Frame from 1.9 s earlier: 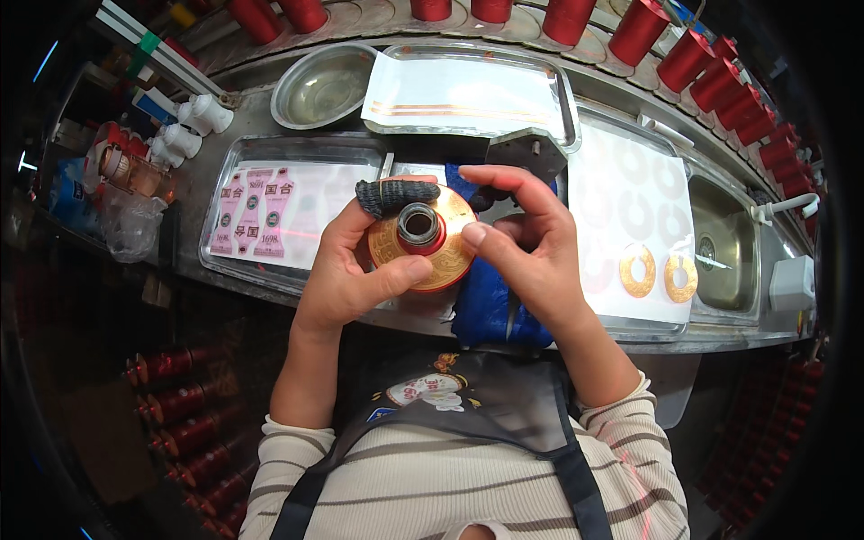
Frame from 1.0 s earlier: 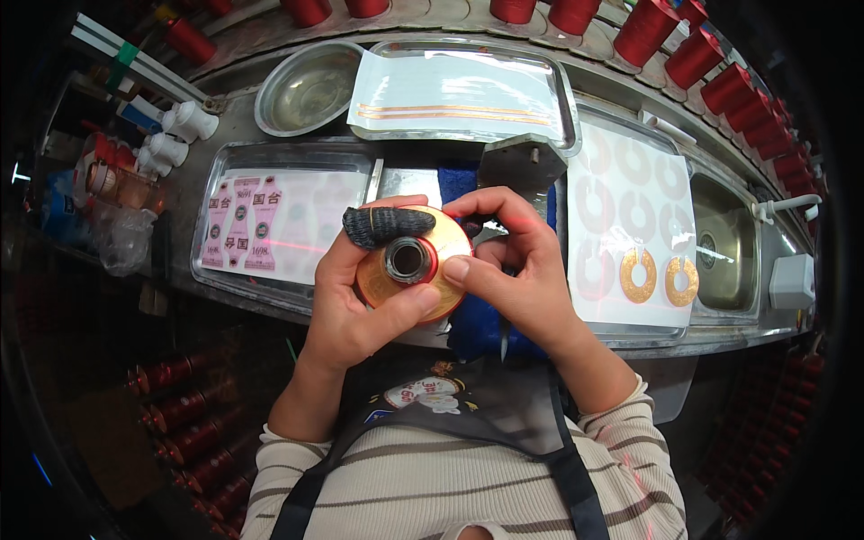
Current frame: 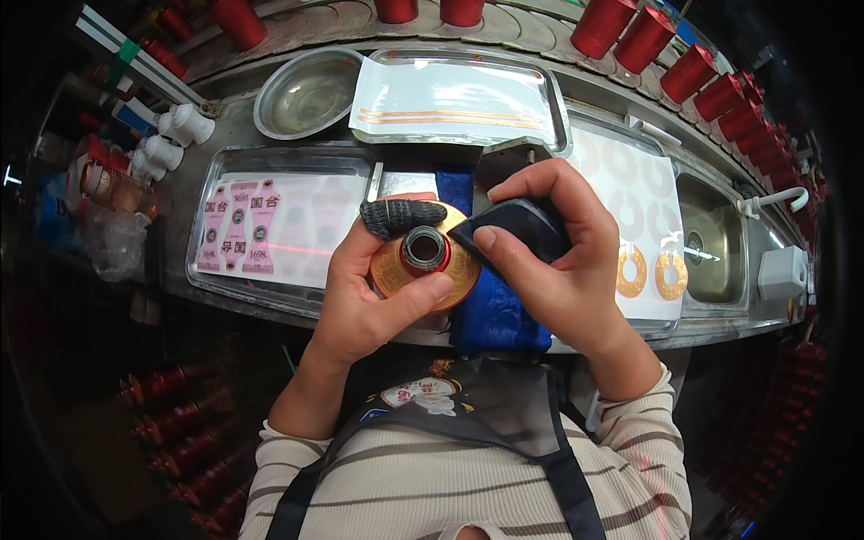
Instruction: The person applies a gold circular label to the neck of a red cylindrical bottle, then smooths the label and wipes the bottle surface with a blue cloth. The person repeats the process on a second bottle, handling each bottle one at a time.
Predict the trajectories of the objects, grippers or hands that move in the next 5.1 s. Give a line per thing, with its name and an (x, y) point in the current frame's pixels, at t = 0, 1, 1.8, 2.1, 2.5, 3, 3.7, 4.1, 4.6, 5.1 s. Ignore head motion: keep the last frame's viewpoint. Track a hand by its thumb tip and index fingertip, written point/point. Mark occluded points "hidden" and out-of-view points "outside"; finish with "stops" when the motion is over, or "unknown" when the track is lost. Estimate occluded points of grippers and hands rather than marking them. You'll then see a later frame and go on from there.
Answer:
red cylindrical bottle: (424, 261) (425, 258) (447, 245) (444, 248) (446, 243) (450, 241) (458, 241) (458, 244) (459, 245) (444, 240)
dark blue scraper: (510, 229) (533, 207) (494, 254) (499, 258) (483, 297) (468, 326) (489, 277) (493, 278) (499, 275) (459, 335)
left hand: (445, 281)/(429, 202) (448, 303)/(428, 202) (475, 292)/(445, 191) (478, 284)/(425, 202) (486, 273)/(418, 205) (492, 274)/(416, 207) (487, 308)/(421, 195) (488, 308)/(406, 198) (481, 300)/(434, 203) (485, 280)/(418, 207)
right hand: (484, 238)/(505, 197) (516, 196)/(537, 177) (494, 296)/(494, 285) (482, 306)/(468, 302) (477, 315)/(468, 315) (461, 343)/(465, 341) (469, 308)/(477, 297) (468, 308)/(474, 296) (474, 302)/(481, 290) (468, 337)/(448, 338)

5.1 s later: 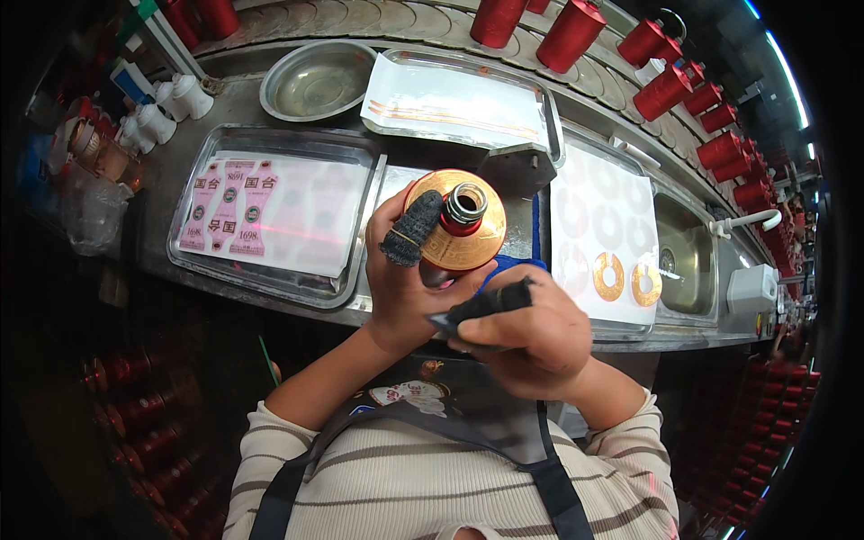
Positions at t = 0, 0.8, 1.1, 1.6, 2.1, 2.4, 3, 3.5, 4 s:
red cylindrical bottle: (454, 227) (443, 240) (439, 244) (439, 254) (447, 253) (469, 229) (467, 197) (450, 215) (446, 211)
dark blue scraper: (477, 310) (516, 264) (541, 256) (493, 169) (470, 126) (552, 193) (491, 229) (528, 188) (535, 190)
left hand: (487, 269)/(433, 191) (453, 305)/(445, 199) (441, 314)/(443, 205) (439, 321)/(427, 189) (451, 313)/(437, 197) (483, 288)/(458, 186) (501, 243)/(433, 176) (454, 283)/(433, 181) (467, 260)/(449, 200)
right hand: (481, 316)/(472, 310) (519, 293)/(520, 293) (523, 309)/(534, 282) (467, 187)/(477, 155) (445, 169)/(446, 138) (532, 220)/(527, 204) (477, 281)/(459, 254) (511, 190)/(524, 171) (521, 179)/(538, 166)

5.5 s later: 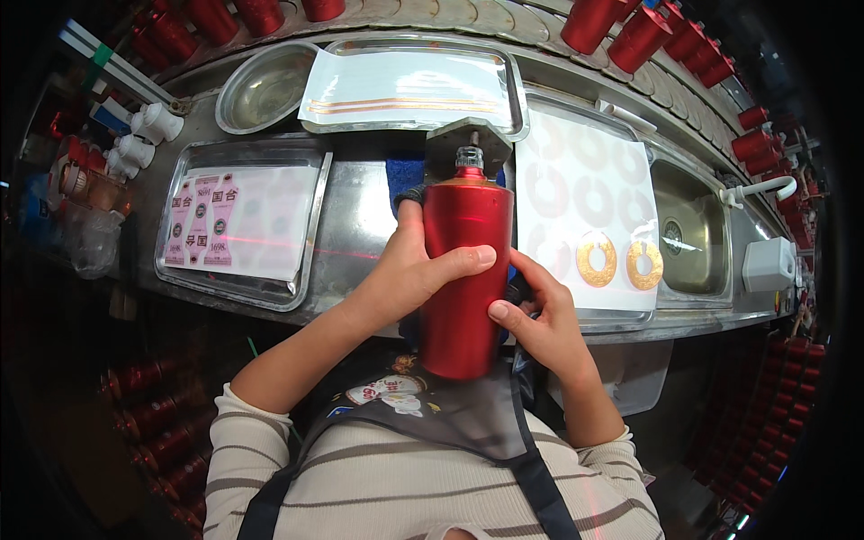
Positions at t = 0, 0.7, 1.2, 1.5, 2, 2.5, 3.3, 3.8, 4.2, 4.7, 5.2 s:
red cylindrical bottle: (466, 270) (478, 253) (491, 246) (495, 250) (487, 254) (474, 252) stops
dark blue scraper: (527, 313) (537, 319) (554, 307) (553, 309) (546, 314) (525, 285) (531, 340) (518, 325) (515, 319) (520, 306) (518, 283)
pink label with gold lettering: (248, 224) (248, 224) (229, 206) (294, 210) (269, 215) (261, 208) (464, 269) (470, 267) (475, 273) (477, 277) (477, 281)
left hand: (492, 251)/(447, 213) (514, 229)/(451, 181) (241, 219)/(230, 216) (301, 222)/(283, 212) (294, 179)/(282, 164) (267, 172)/(261, 162) (486, 221)/(488, 164) (473, 177)/(479, 127) (470, 323)/(454, 213) (470, 327)/(467, 222) (473, 316)/(470, 207)
right hand: (488, 307)/(502, 249) (512, 274)/(505, 237) (536, 256)/(537, 217) (535, 253)/(537, 219) (525, 260)/(526, 224) (505, 309)/(526, 234) (511, 288)/(522, 232) (474, 313)/(494, 238) (479, 305)/(496, 222) (482, 298)/(491, 214) (482, 266)/(494, 180)

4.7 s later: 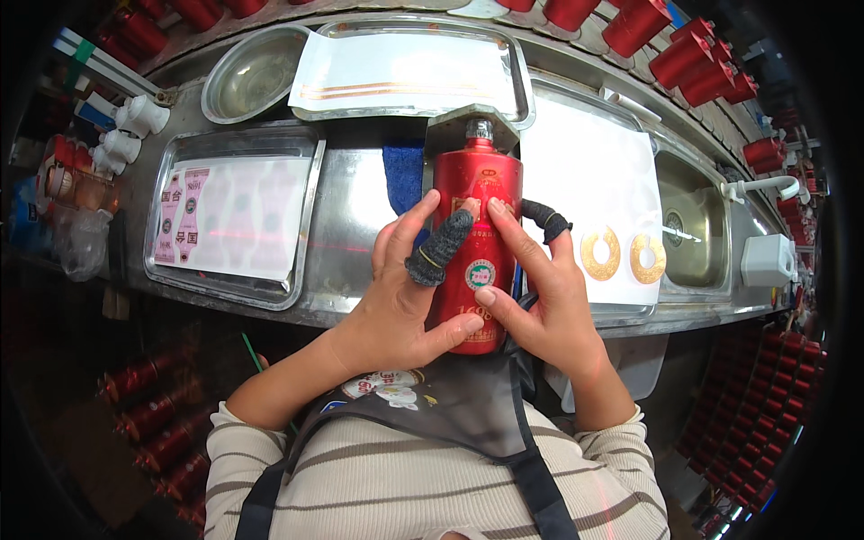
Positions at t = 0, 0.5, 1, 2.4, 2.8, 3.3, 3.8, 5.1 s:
dark blue scraper: (527, 304) (524, 280) (524, 290) (529, 316) (539, 322) (528, 352) (530, 351) (522, 308)
left hand: (473, 324)/(471, 216) (476, 313)/(475, 200) (474, 319)/(471, 218) (471, 316)/(436, 206) (456, 312)/(417, 200) stops
right hand: (486, 294)/(496, 207) (486, 261)/(499, 170) (481, 282)/(490, 191) (503, 251)/(528, 171) (507, 260)/(530, 186) (496, 306)/(524, 217) (499, 311)/(524, 223) (482, 256)/(493, 171)

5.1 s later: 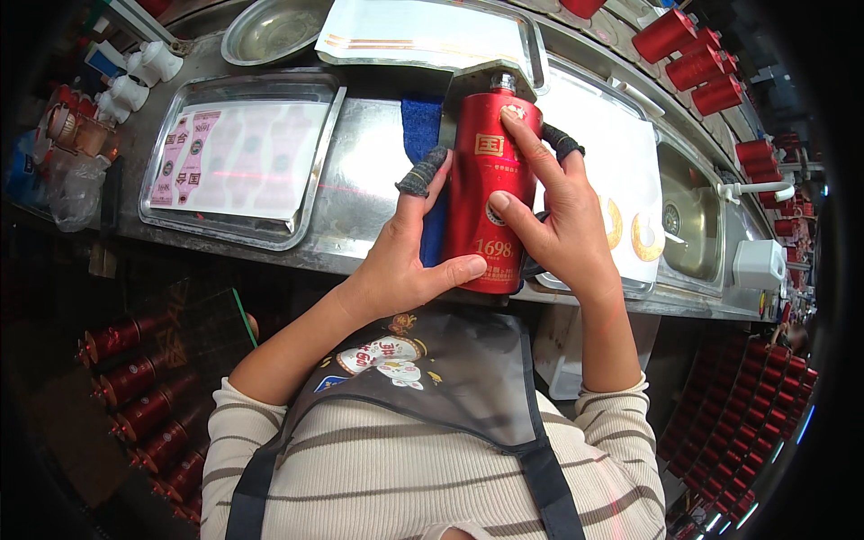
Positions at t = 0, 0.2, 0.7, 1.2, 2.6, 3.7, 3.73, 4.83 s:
dark blue scraper: (536, 256) (537, 257) (599, 209) (563, 235) (546, 242) (548, 264) (549, 268) (557, 276)
right hand: (498, 203)/(514, 121) (500, 203)/(517, 116) (612, 153)/(578, 150) (537, 162)/(553, 146) (503, 214)/(522, 132) (511, 215)/(516, 144) (513, 218)/(519, 146) (523, 216)/(538, 148)

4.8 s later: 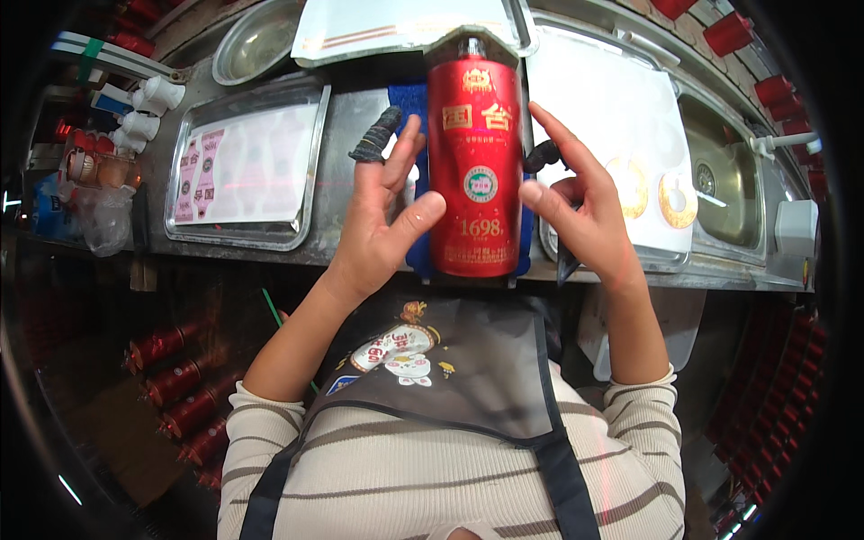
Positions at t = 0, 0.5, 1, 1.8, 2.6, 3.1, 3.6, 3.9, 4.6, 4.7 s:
dark blue scraper: (567, 254) (524, 180) (524, 184) (546, 237) (556, 273) (555, 277) (590, 161) (469, 172) (522, 113) (546, 67)
pink label with gold lettering: (479, 181) (483, 186) (483, 189) (485, 185) (482, 177) (481, 176) (487, 182) (488, 202) (494, 192) (495, 190)
left hand: (436, 196)/(403, 119) (452, 111)/(431, 110) (454, 112)/(431, 120) (465, 220)/(430, 119) (454, 242)/(437, 137) (464, 250)/(427, 130) (484, 267)/(421, 143) (484, 271)/(428, 146) stops
right hand: (520, 190)/(531, 113) (481, 96)/(509, 79) (490, 100)/(511, 77) (506, 185)/(506, 105) (510, 243)/(511, 144) (506, 254)/(512, 146) (597, 141)/(591, 115) (472, 158)/(458, 123) (523, 92)/(531, 65) (517, 87)/(518, 58)

